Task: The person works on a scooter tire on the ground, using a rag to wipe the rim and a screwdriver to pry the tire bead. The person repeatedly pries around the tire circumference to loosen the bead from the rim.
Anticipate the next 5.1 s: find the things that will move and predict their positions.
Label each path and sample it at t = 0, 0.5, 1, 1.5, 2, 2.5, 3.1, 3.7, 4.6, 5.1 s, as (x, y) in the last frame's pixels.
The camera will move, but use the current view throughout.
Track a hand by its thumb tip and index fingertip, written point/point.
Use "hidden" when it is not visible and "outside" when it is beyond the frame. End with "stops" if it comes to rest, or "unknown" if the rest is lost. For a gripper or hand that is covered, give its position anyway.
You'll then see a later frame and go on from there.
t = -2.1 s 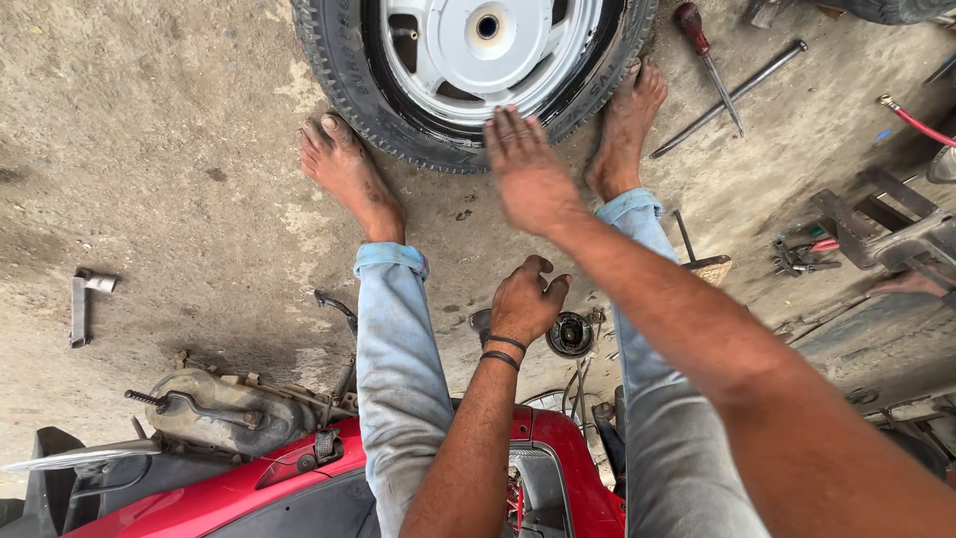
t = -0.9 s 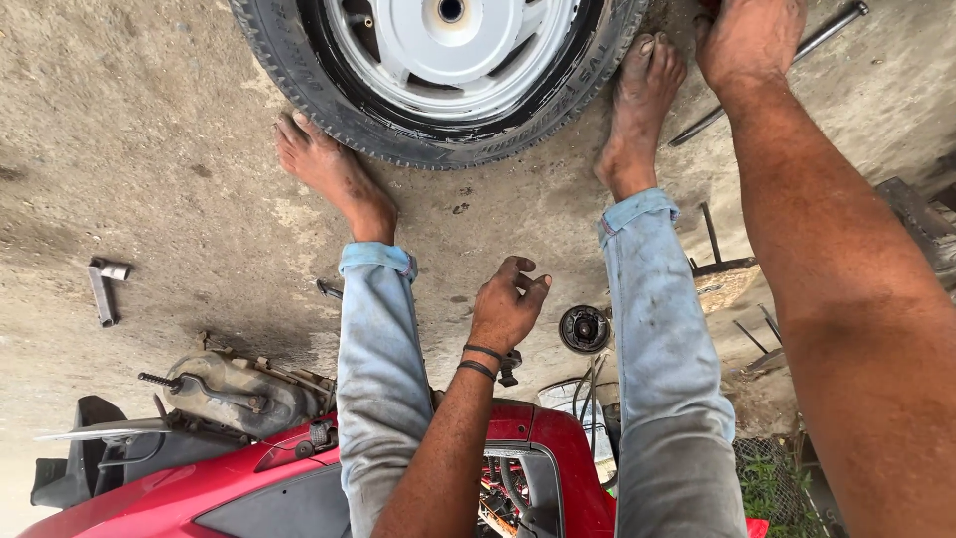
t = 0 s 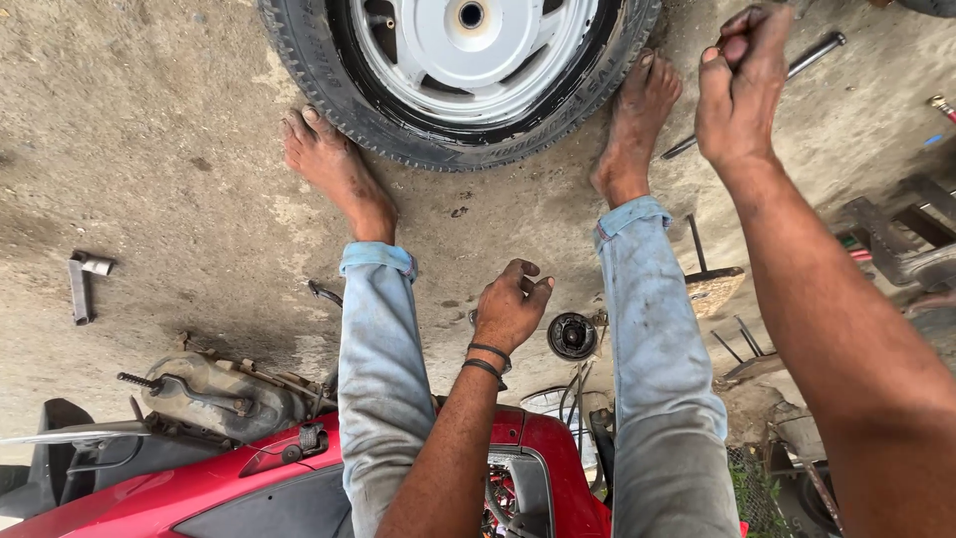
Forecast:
red-handled screwdriver: (735, 46) (664, 72) (582, 102) (486, 137) (481, 217) (475, 226) (540, 254) (664, 371) outside outside
left hand: (551, 285)/(534, 275) (552, 284)/(535, 274) (556, 286)/(541, 275) (552, 280)/(536, 268) (445, 245)/(436, 246) (454, 270)/(444, 268) (194, 462)/(179, 450) (143, 516)/(123, 496) outside unknown

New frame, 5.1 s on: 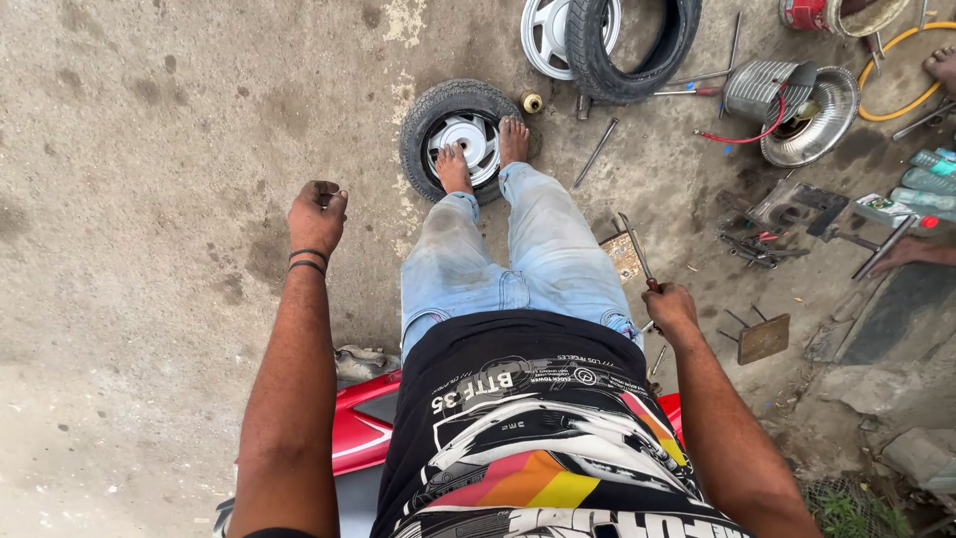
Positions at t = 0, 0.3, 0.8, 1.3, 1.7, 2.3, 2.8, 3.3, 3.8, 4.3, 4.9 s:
red-handled screwdriver: (639, 257) (658, 217) (636, 243) (659, 185) (619, 213) (633, 136) (611, 209) (667, 164) (618, 229) (633, 179) (628, 221)
left hand: (343, 195)/(335, 192) (370, 250)/(361, 249) (332, 217)/(324, 213) (376, 288)/(366, 285) (351, 248)/(340, 237) (339, 300)/(331, 298) (270, 197)/(263, 190) (359, 292)/(350, 287) (276, 181)/(268, 174) (316, 222)/(301, 218) (324, 151)/(310, 140)
right hand: (647, 291)/(654, 295) (665, 249)/(670, 253) (644, 275)/(649, 283) (657, 229)/(659, 233) (630, 245)/(639, 253) (644, 179)/(648, 186) (618, 236)/(628, 241) (666, 204)/(670, 209) (623, 255)/(629, 265) (631, 194)/(640, 201) (626, 230)/(636, 242)

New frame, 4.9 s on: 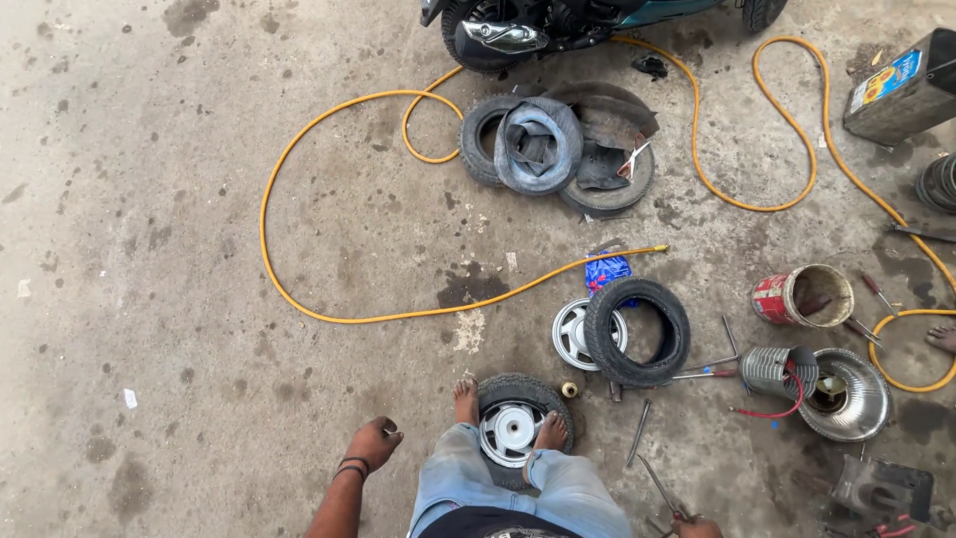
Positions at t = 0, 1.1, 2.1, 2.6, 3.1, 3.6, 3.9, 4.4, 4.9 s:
red-handled screwdriver: (663, 493) (637, 485) (634, 478) (659, 423) (643, 508) (632, 418) (634, 406) (619, 434) (621, 403)
left hand: (402, 429)/(393, 422) (373, 433)/(363, 427) (361, 406)/(353, 404) outside (358, 472)/(355, 466) outside outside outside outside
right hand: (662, 502)/(678, 517) (637, 499)/(649, 516) (637, 499)/(650, 515) (670, 461)/(680, 469) outside (652, 440)/(667, 439) (653, 430)/(666, 431) (647, 460)/(663, 456) (639, 425)/(657, 423)

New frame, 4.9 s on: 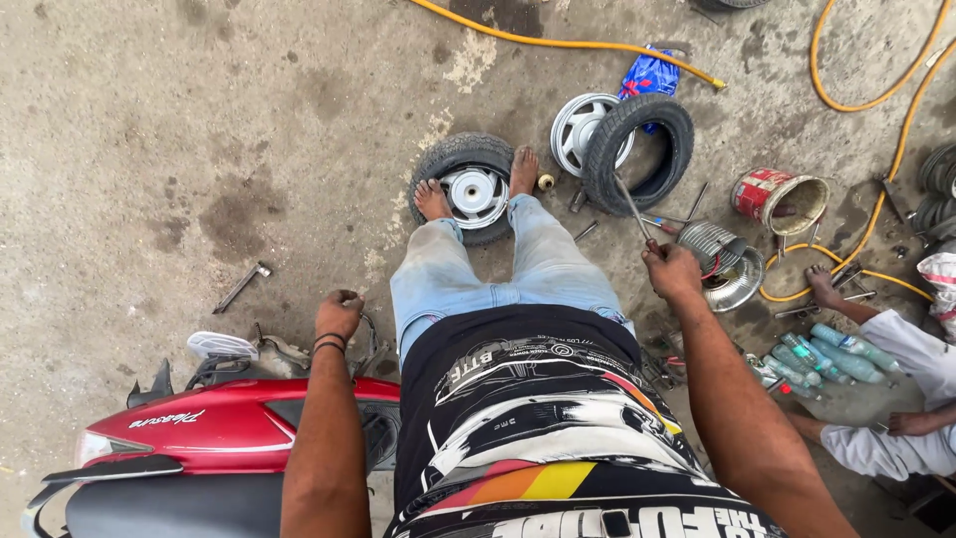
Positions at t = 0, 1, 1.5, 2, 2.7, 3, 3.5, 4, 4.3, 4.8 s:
red-handled screwdriver: (638, 218) (641, 211) (621, 256) (643, 319) (639, 279) (640, 291) (622, 287) (623, 292) (620, 268) (654, 263)
left hand: (356, 291)/(349, 288) (370, 291)/(364, 289) (335, 246)/(330, 244) (425, 175)/(416, 162) (375, 202)/(363, 193) (382, 179)/(371, 167) (351, 189)/(341, 181) (361, 160)/(350, 147) (364, 159)/(356, 150) (360, 259)/(350, 250)
right hand: (645, 246)/(656, 250) (649, 251)/(658, 247) (628, 291)/(637, 292) (636, 340)/(635, 349) (630, 316)/(629, 323) (628, 320)/(625, 327) (621, 313)/(624, 317) (618, 316)/(619, 322) (613, 299)/(615, 306) (646, 296)/(646, 303)

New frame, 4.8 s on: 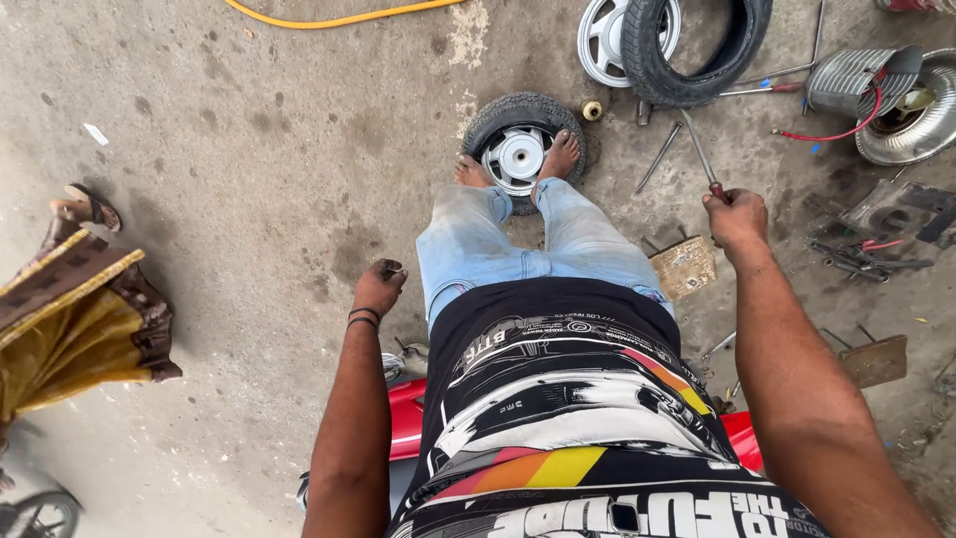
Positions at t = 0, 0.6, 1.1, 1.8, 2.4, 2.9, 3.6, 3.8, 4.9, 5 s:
red-handled screwdriver: (704, 158) (644, 187) (643, 78) (629, 122) (650, 79) (618, 111) (642, 81) (665, 58) (654, 75) (648, 80)
left hand: (403, 271)/(396, 266) (360, 255)/(357, 252) (432, 301)/(431, 300) (365, 309)/(366, 306) (437, 287)/(436, 285) (412, 292)/(410, 290) (437, 284)/(436, 283) (444, 271)/(441, 270) (446, 287)/(442, 285) (437, 279)/(432, 278)
right hand: (704, 200)/(712, 207) (658, 219)/(673, 222) (668, 115)/(686, 107) (658, 150)/(677, 135) (684, 108)/(700, 95) (644, 139)/(664, 130) (674, 107)/(692, 93) (698, 96)/(719, 85) (682, 119)/(702, 108) (676, 125)/(693, 115)

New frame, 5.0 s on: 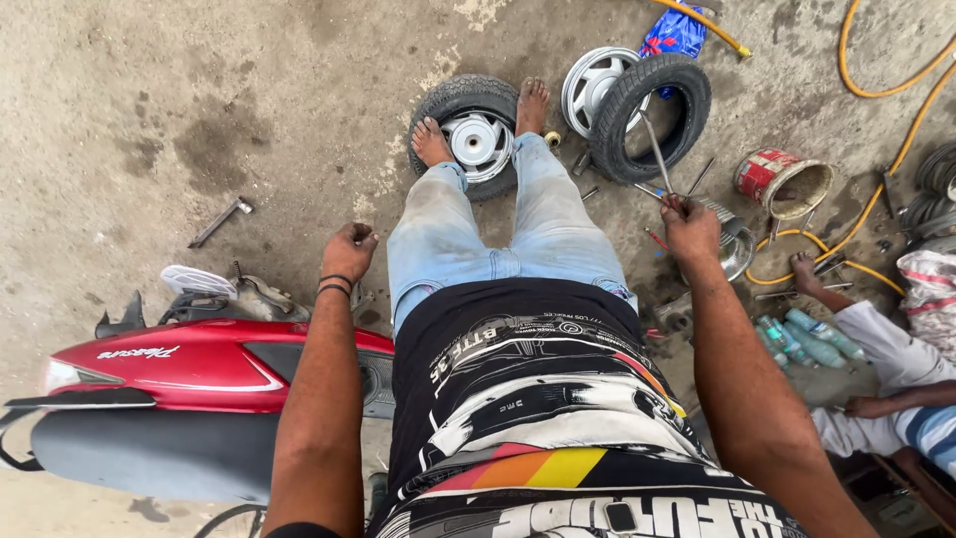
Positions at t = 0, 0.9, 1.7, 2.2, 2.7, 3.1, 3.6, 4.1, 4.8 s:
red-handled screwdriver: (660, 161) (649, 262) (643, 249) (587, 267) (641, 252) (602, 295) (587, 268) (588, 219) (456, 183)
left hand: (373, 234)/(364, 229) (403, 151)/(394, 140) (369, 138)/(357, 130) (389, 69)/(381, 55) (376, 144)/(364, 135) (443, 127)/(437, 110) (349, 100)/(340, 93) (419, 159)/(412, 151) (459, 165)/(441, 163)
right hand: (664, 209)/(674, 207) (636, 290)/(635, 299) (630, 285)/(630, 289) (580, 292)/(578, 301) (623, 283)/(621, 291) (595, 318)/(594, 327) (575, 301)/(575, 307) (584, 251)/(588, 257) (459, 205)/(461, 212)

